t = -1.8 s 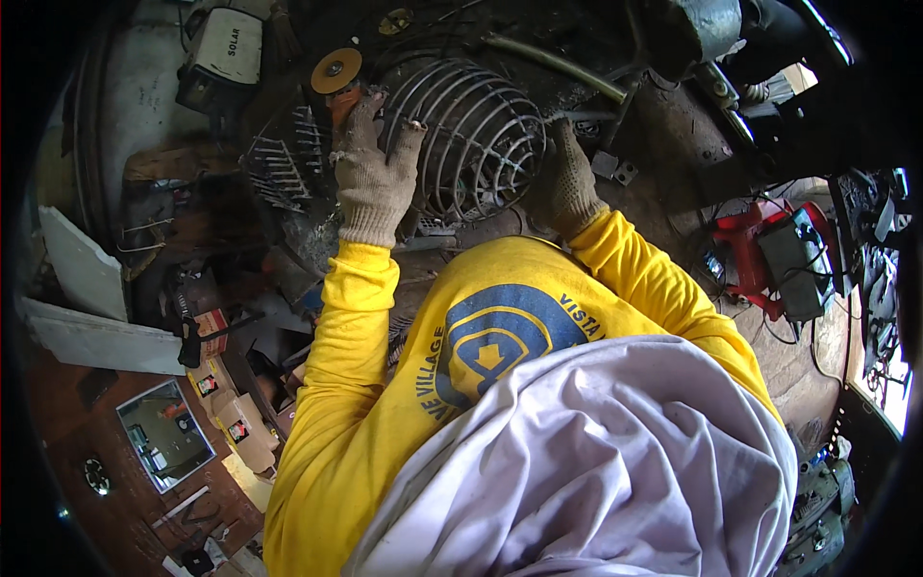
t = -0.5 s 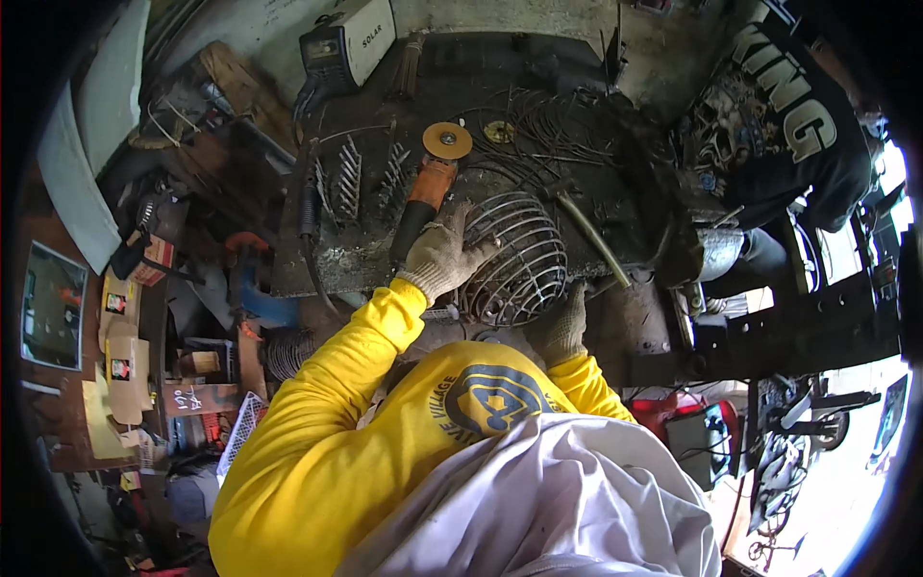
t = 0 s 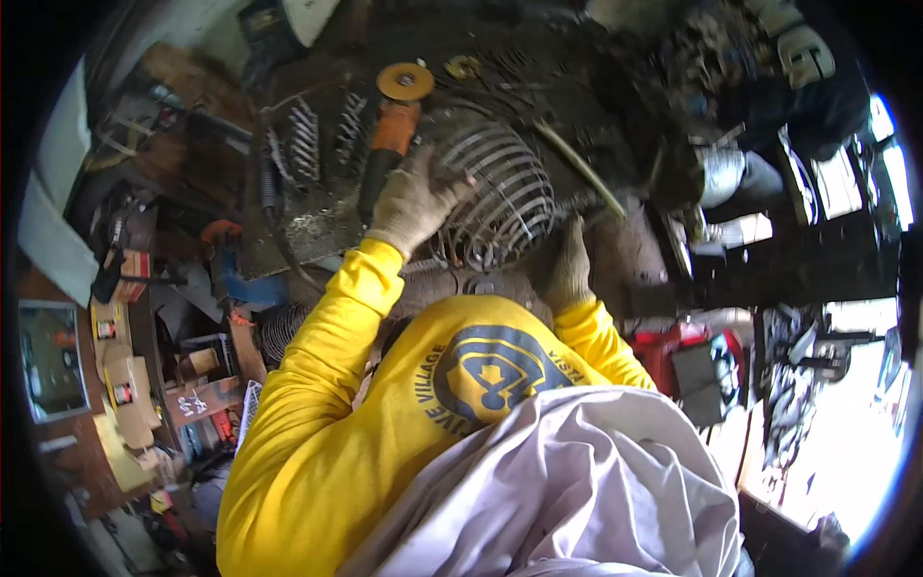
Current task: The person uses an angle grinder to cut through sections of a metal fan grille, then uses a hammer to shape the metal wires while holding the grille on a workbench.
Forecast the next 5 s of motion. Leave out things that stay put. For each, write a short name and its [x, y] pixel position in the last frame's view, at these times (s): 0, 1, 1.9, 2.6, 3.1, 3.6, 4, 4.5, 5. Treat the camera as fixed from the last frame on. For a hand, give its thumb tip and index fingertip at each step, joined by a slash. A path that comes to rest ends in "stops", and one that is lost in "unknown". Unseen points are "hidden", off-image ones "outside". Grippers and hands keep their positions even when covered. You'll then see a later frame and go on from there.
dome-shaped wire grille: [487, 198] [478, 200] [480, 195] [504, 145] [500, 150] stops
welding electrode holder with rod and cable: [268, 173] [268, 173] [268, 173] [268, 173] [268, 173] [268, 173] [268, 173] [268, 173] [197, 167]
left hand: [475, 184]/[427, 147] [452, 175]/[415, 142] [455, 182]/[416, 142] [479, 97]/[455, 83] [489, 93]/[471, 80] [403, 216]/[393, 189] [449, 216]/[438, 187] [264, 173]/[241, 166] [261, 174]/[266, 180]
right hand: [574, 215]/[531, 204] [542, 253]/[534, 231] [566, 237]/[529, 239] [566, 204]/[521, 215] [513, 215]/[503, 223] [544, 293]/[537, 299] [539, 248]/[530, 247] [515, 275]/[510, 277] [492, 276]/[487, 276]

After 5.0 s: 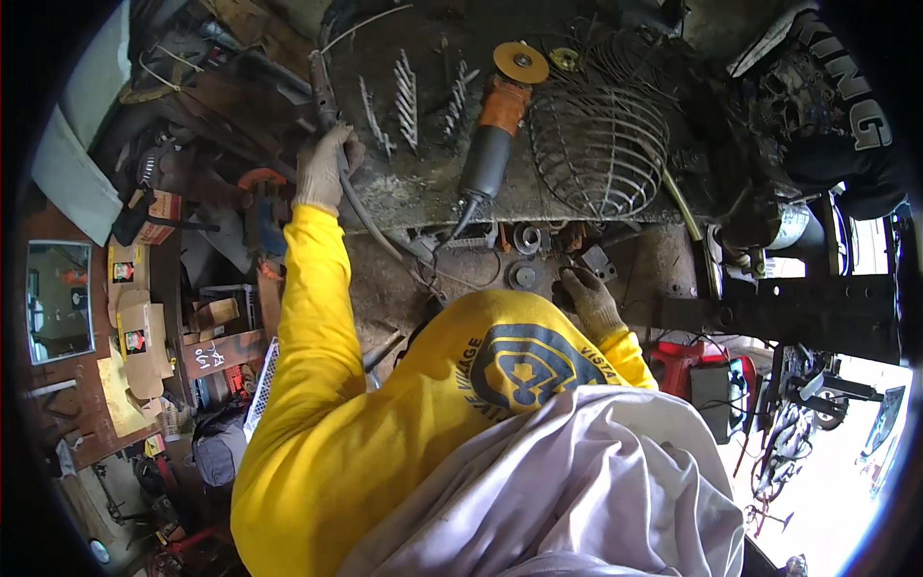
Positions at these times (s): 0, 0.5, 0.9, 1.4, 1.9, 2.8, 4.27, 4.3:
welding electrode holder with rod and cable: [325, 98] [381, 157] [446, 204] [543, 291] [450, 221] [397, 245] [337, 334] [343, 328]
left hand: [346, 125]/[349, 132] [457, 251]/[437, 201] [441, 303]/[448, 251] [291, 229]/[291, 210] [346, 185]/[346, 159] outside outside outside
right hand: [566, 271]/[557, 270] [376, 240]/[421, 187] [439, 261]/[473, 225] [488, 306]/[515, 269] [392, 235]/[422, 214] [357, 228]/[393, 220] [324, 286]/[344, 310] [328, 289]/[347, 311]

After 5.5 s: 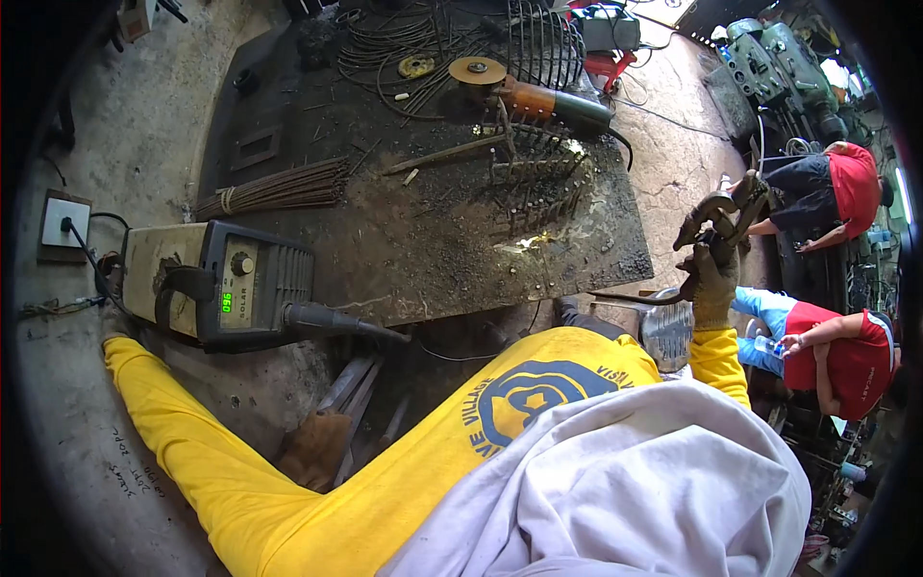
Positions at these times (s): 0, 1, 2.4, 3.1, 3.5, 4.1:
dome-shaped wire grille: [544, 43] [544, 43] [542, 37] [547, 99] [550, 126] [571, 181]
welding electrode holder with rod and cable: [724, 224] [702, 172] [677, 114] [663, 96] [673, 101] [673, 109]
left hand: [112, 285]/[125, 280] [444, 52]/[407, 37] [540, 41]/[490, 19] [562, 143]/[517, 132] [564, 189]/[526, 166] [591, 243]/[559, 215]
right hand: [699, 245]/[709, 224] [698, 202]/[698, 191] [683, 130]/[675, 118] [673, 116]/[661, 103] [682, 122]/[671, 108] [682, 129]/[671, 116]

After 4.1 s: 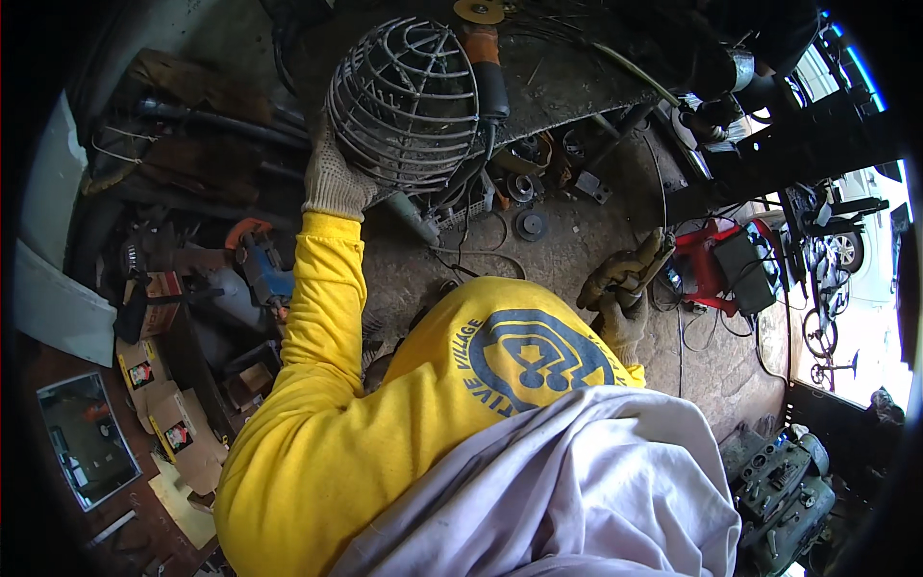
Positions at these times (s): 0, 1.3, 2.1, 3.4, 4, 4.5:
dome-shaped wire grille: [404, 107] [392, 100] [389, 97] [375, 117] [382, 118] [383, 128]
left hand: [324, 112]/[360, 100] [336, 117]/[347, 96] [311, 106]/[337, 92] [332, 47]/[348, 52] [351, 64]/[361, 69] [361, 80]/[367, 82]

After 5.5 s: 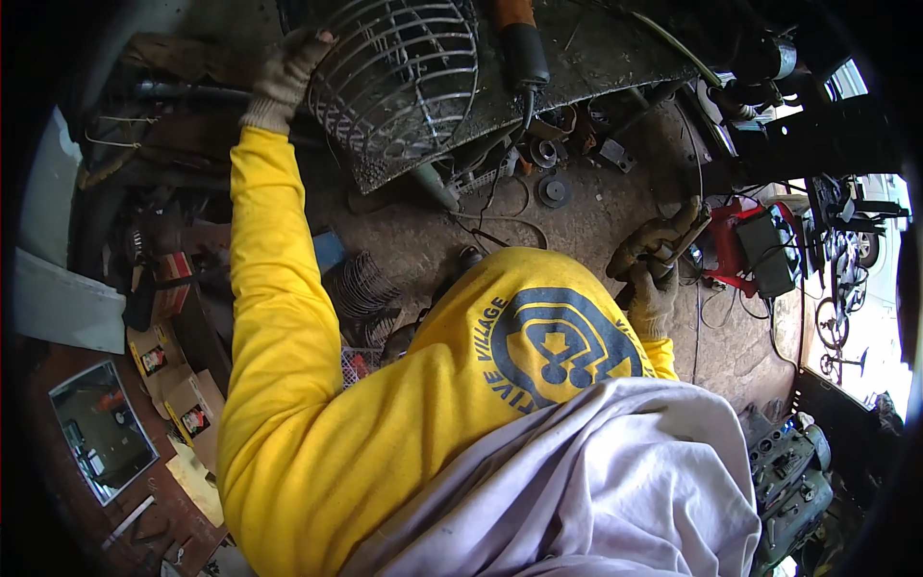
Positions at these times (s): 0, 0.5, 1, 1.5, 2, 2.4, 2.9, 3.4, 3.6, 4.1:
dome-shaped wire grille: [394, 78] [378, 70] [377, 78] [370, 82] [379, 91] [386, 92] [384, 101] [376, 105] [381, 103] [387, 104]
welding electrode holder with rod and cable: [660, 242] [650, 229] [644, 229] [652, 229] [649, 230] [650, 231] [652, 234] [653, 238] stops
left hand: [327, 40]/[329, 32] [313, 71]/[304, 68] [289, 67]/[294, 71] [282, 76]/[294, 82] [289, 72]/[302, 76] [276, 75]/[297, 67] [309, 71]/[317, 74] [348, 49]/[342, 57] [363, 43]/[354, 52] [359, 33]/[331, 32]
right hand: [641, 265]/[653, 242] [627, 256]/[641, 234] [621, 255]/[635, 235] [631, 251]/[644, 233] [627, 254]/[640, 235] [631, 256]/[645, 235] [632, 258]/[644, 238] [633, 261]/[645, 244] stops

